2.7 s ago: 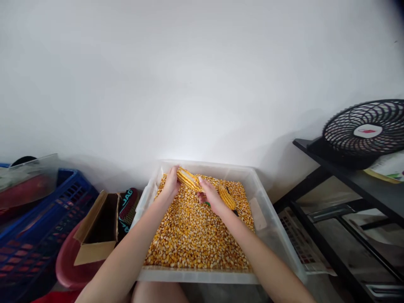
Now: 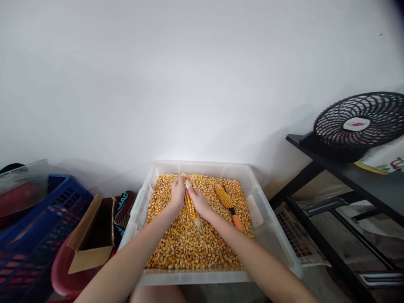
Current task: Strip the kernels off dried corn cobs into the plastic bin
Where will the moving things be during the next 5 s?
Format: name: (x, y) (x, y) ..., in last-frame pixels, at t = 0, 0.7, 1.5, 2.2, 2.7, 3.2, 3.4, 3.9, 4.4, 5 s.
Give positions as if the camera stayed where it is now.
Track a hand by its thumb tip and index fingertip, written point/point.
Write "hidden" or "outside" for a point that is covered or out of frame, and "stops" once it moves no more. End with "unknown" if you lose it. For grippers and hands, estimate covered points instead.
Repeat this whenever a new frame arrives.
partly shelled corn cob: (191, 200) (188, 202) (183, 197) (180, 194) (179, 191) (185, 196) (187, 202) (185, 204) stops
left hand: (184, 175)/(189, 179) (181, 178)/(184, 181) (177, 179)/(179, 179) (173, 178)/(174, 177) (173, 172)/(175, 173) (183, 170)/(187, 176) (189, 170)/(193, 177) (187, 168)/(193, 173) (190, 174)/(194, 179) (184, 170)/(190, 176)
right hand: (189, 186)/(183, 189) (187, 189)/(182, 193) (187, 190)/(183, 195) (185, 191)/(182, 195) (184, 189)/(180, 192) (190, 184)/(182, 187) (192, 181)/(186, 180) (191, 183)/(186, 180) (193, 183)/(188, 183) (189, 185)/(187, 179)

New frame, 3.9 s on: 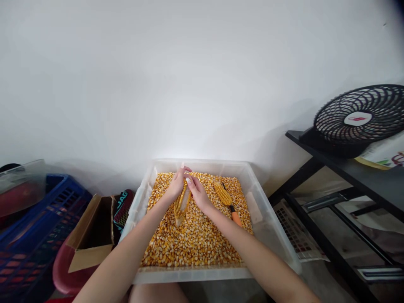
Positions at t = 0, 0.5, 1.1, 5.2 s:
partly shelled corn cob: (183, 202) (183, 206) (183, 204) (173, 185)
left hand: (185, 166)/(191, 171) (188, 172)/(192, 177) (182, 168)/(188, 174) (160, 169)/(164, 170)
right hand: (189, 181)/(184, 178) (192, 181)/(186, 182) (188, 184)/(185, 177) (185, 187)/(182, 192)

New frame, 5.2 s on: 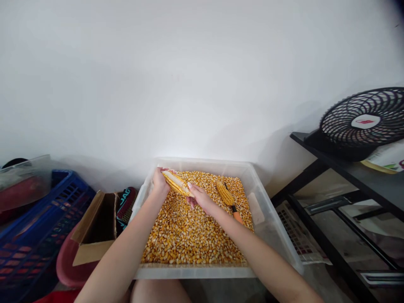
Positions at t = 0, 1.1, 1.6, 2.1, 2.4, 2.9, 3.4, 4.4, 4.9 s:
partly shelled corn cob: (177, 183) (183, 186) (186, 190) (189, 199) stops
small green-handled tool: hidden (203, 193) (205, 179) (202, 177) (203, 177) (201, 180) (199, 181) (201, 180) (204, 178)
left hand: (164, 167)/(167, 168) (188, 170)/(189, 173) (185, 169)/(190, 175) (194, 176)/(198, 185) (194, 176)/(199, 188) (194, 178)/(197, 194) (196, 180)/(199, 192) (195, 178)/(198, 192) (193, 178)/(200, 189)
right hand: (189, 185)/(185, 190) (201, 194)/(203, 194) (200, 178)/(199, 177) (200, 176)/(200, 180) (200, 176)/(200, 180) (196, 181)/(196, 186) (195, 182)/(196, 187) (196, 180)/(197, 186) (201, 176)/(200, 182)

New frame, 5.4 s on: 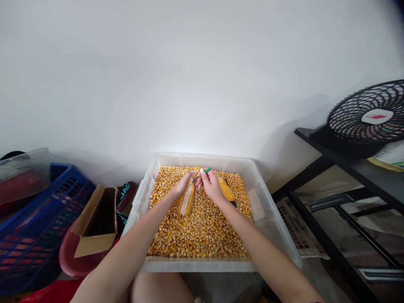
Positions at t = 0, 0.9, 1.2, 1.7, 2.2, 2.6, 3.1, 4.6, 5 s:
small green-handled tool: (204, 173) (203, 173) (203, 175) (201, 176) (198, 179) (204, 174) (202, 174) (201, 176) (199, 178)
right hand: (202, 172)/(200, 177) (200, 173)/(199, 180) (199, 175)/(202, 183) (197, 176)/(196, 181) (195, 179)/(198, 186) (200, 173)/(200, 180) (198, 175)/(198, 181) (198, 176)/(196, 178) (196, 179)/(193, 182)

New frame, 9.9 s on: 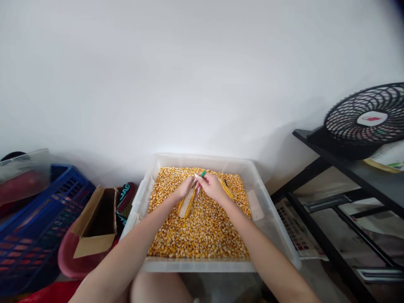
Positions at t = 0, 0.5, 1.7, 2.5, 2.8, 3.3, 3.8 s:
partly shelled corn cob: (187, 200) (187, 200) (183, 186) (192, 180) (191, 180) (193, 179) (194, 178)
small green-handled tool: (201, 177) (201, 178) hidden (186, 189) stops
left hand: (197, 177)/(198, 188) (198, 176)/(198, 189) (175, 161)/(183, 171) (190, 166)/(187, 167) (190, 167)/(186, 166) (194, 170)/(188, 166) (197, 172)/(191, 161)
right hand: (197, 177)/(196, 182) (195, 178)/(196, 185) (189, 184)/(187, 191) (188, 192)/(189, 189) (188, 193)/(189, 190) (191, 191)/(191, 186) (192, 190)/(191, 185)

